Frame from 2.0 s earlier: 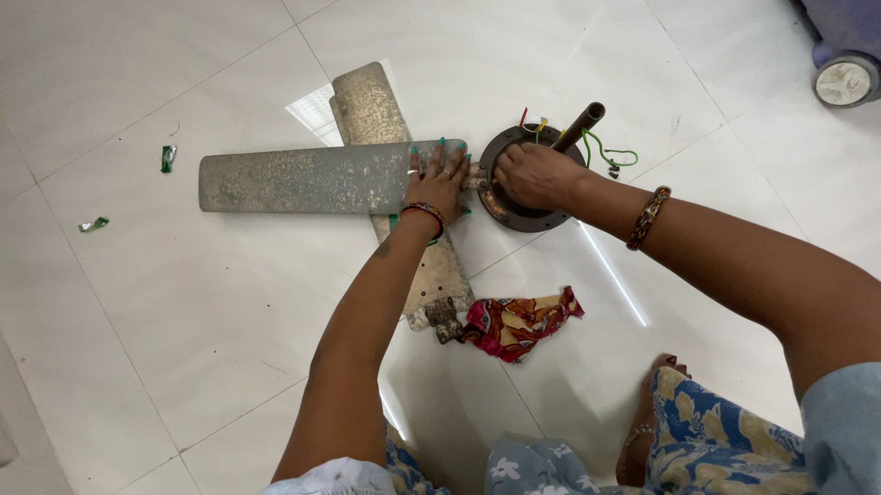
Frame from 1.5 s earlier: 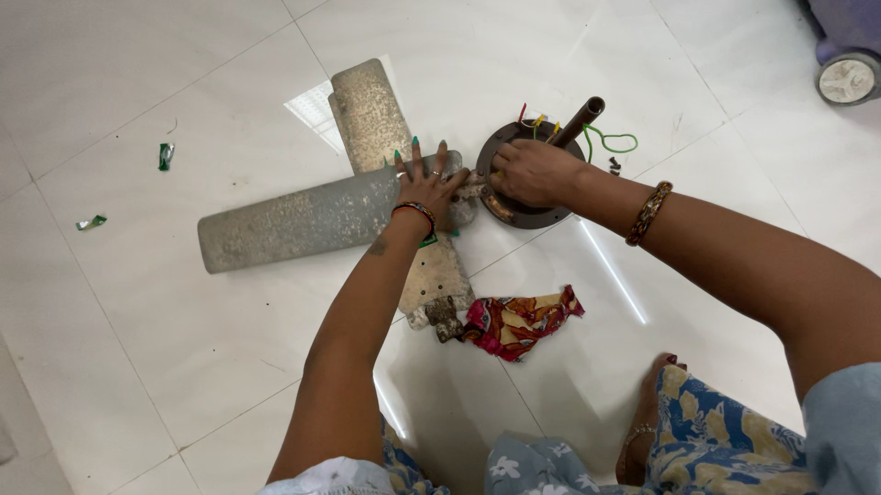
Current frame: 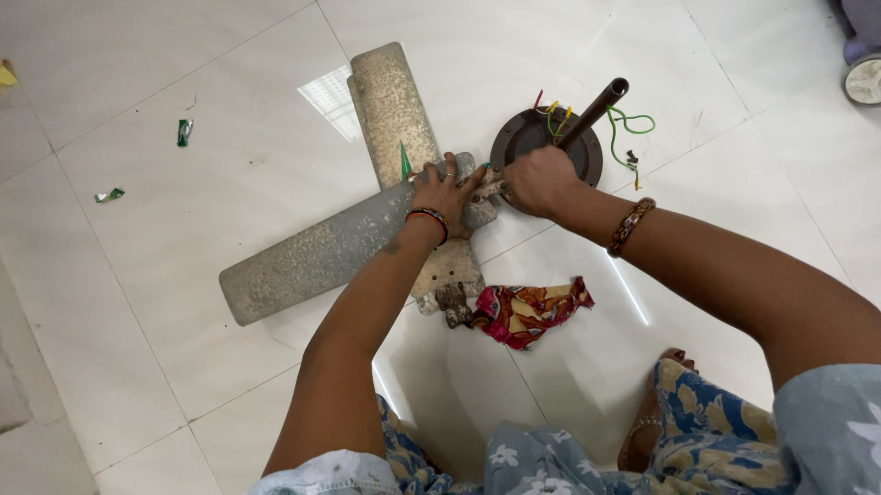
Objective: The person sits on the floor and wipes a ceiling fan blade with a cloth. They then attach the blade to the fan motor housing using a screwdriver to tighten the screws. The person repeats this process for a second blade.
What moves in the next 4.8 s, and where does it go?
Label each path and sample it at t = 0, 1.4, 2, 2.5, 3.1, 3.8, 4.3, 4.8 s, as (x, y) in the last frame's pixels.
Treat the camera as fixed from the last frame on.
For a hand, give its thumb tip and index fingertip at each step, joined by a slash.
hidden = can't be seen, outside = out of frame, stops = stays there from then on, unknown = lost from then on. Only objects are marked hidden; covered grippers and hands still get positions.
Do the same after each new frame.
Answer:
grey fan blade: (351, 243) (356, 244) (358, 245) (361, 237) (359, 226) (358, 201) (365, 130) (359, 137)
brown fan motor with downrod: (546, 161) (546, 159) (548, 155) (549, 150) (552, 135) (549, 138) (554, 144) (553, 148)
yellow-handled screwdriver: hidden hidden hidden (530, 178) (551, 155) (551, 159) (547, 171) (544, 179)
left hand: (473, 241)/(482, 167) (473, 239)/(482, 167) (474, 239)/(484, 165) (466, 231)/(481, 176) (454, 243)/(472, 206) (497, 260)/(496, 214) (539, 243)/(524, 195) (510, 214)/(495, 166)
right hand: (517, 190)/(529, 191) (520, 172)/(520, 156) (515, 171)/(522, 173) (566, 196)/(545, 175) (570, 195)/(557, 164) (561, 197)/(551, 158) (551, 211)/(547, 184) (557, 213)/(553, 201)

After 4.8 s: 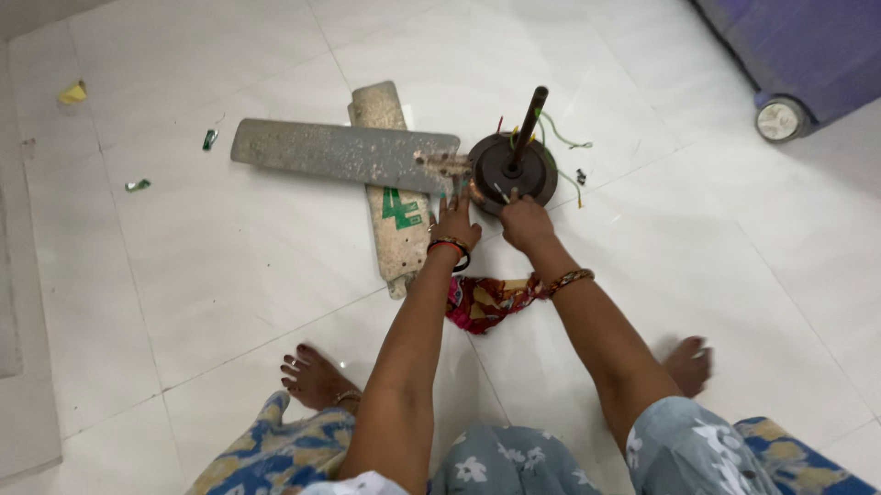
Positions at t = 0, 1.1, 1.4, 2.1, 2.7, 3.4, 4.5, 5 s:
grey fan blade: (347, 153) (366, 119) (364, 115) (468, 48) (462, 44) stops
speckled fan blade with green logo: (394, 190) (394, 190) (394, 190) (394, 190) (398, 173) (411, 178) (360, 156) (392, 159)
yellow-handled screwdriver: (504, 197) (520, 193) (519, 194) (511, 197) (504, 200) (452, 248) (497, 231) (499, 229)
left hand: (476, 227)/(463, 187) (498, 233)/(473, 195) (512, 237)/(482, 199) (507, 222)/(482, 190) (396, 229)/(373, 230) (404, 238)/(398, 233) (391, 227)/(387, 219) (415, 213)/(408, 208)
right hand: (515, 226)/(513, 217) (540, 212)/(530, 192) (536, 214)/(528, 189) (511, 222)/(514, 195) (517, 225)/(510, 197) (452, 261)/(446, 240) (478, 227)/(483, 228) (482, 222)/(478, 209)

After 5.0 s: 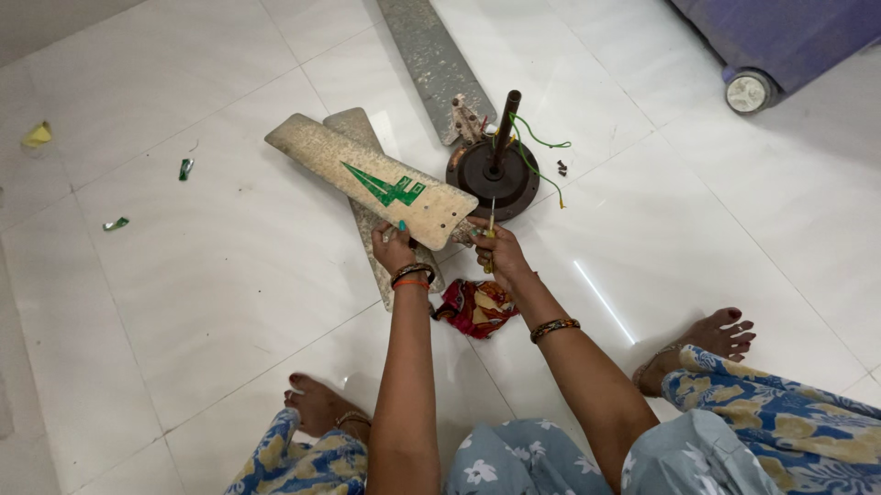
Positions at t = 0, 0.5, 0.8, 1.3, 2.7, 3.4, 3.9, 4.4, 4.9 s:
speckled fan blade with green logo: (372, 179) (347, 191) (341, 178) (365, 196) (338, 285) (340, 235) (343, 219) (340, 221) (333, 222)
yellow-handled screwdriver: (490, 239) (505, 224) (516, 225) (532, 178) (500, 214) (459, 246) (459, 241) stops
left hand: (400, 228)/(394, 224) (424, 221)/(380, 193) (425, 207)/(427, 189) (414, 181)/(416, 182) (399, 209)/(406, 200) (404, 201)/(416, 176) (433, 257)/(443, 184) (425, 249)/(440, 182) (425, 246)/(441, 180)
right hand: (472, 234)/(466, 221) (488, 223)/(474, 217) (502, 224)/(487, 220) (530, 187)/(536, 164) (495, 223)/(494, 218) (446, 242)/(448, 232) (444, 233)/(449, 225) stops

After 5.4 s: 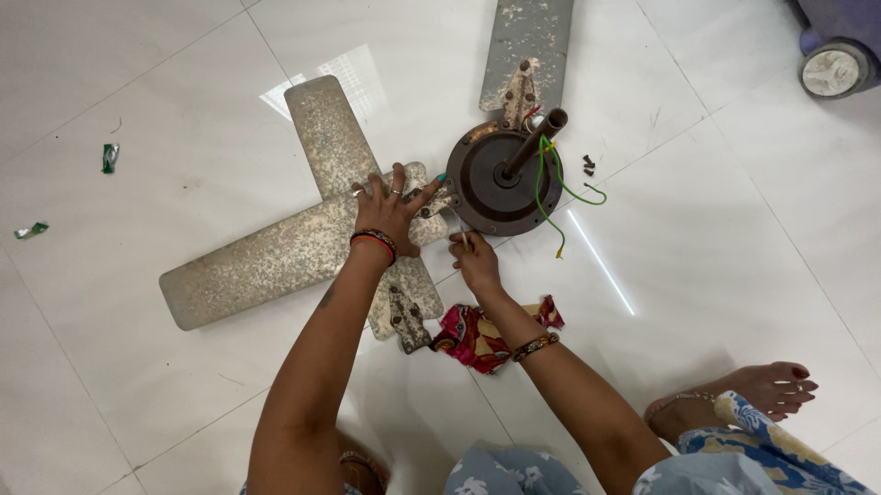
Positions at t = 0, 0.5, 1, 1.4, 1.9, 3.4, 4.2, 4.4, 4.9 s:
speckled fan blade with green logo: (303, 249) (302, 251) (309, 256) (305, 258) (274, 245) (272, 271) (291, 279) (282, 269) (289, 282)
yellow-handled screwdriver: (465, 242) (460, 273) (456, 298) stops
small dark screws: (589, 170) (589, 170) (589, 170) (582, 191) hidden hidden hidden hidden hidden
left hand: (417, 260)/(438, 179) (419, 260)/(440, 180) (421, 259)/(439, 180) (422, 259)/(441, 179) (416, 254)/(446, 177) (403, 281)/(432, 203) (412, 281)/(434, 203) stops
right hand: (453, 244)/(452, 236) (484, 257)/(488, 251) (562, 203)/(600, 163) (568, 212)/(575, 191) (545, 276)/(535, 263) (453, 215)/(449, 208) (459, 205)/(450, 198) (459, 205)/(450, 201) (452, 202)/(449, 198)

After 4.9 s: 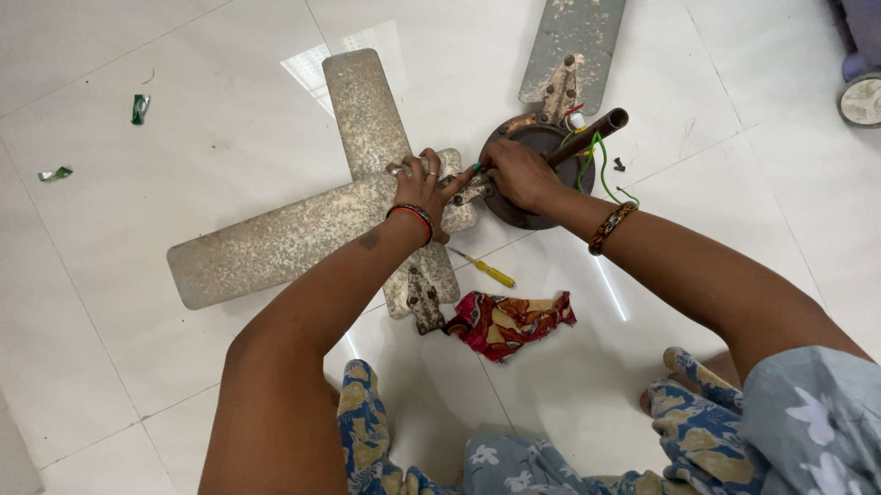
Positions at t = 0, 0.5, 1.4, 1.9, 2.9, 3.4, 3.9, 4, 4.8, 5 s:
right hand: (493, 170)/(489, 165) (493, 170)/(490, 167) (492, 176)/(488, 170) (491, 178)/(491, 170) (496, 178)/(492, 170) (488, 186)/(489, 170) stops

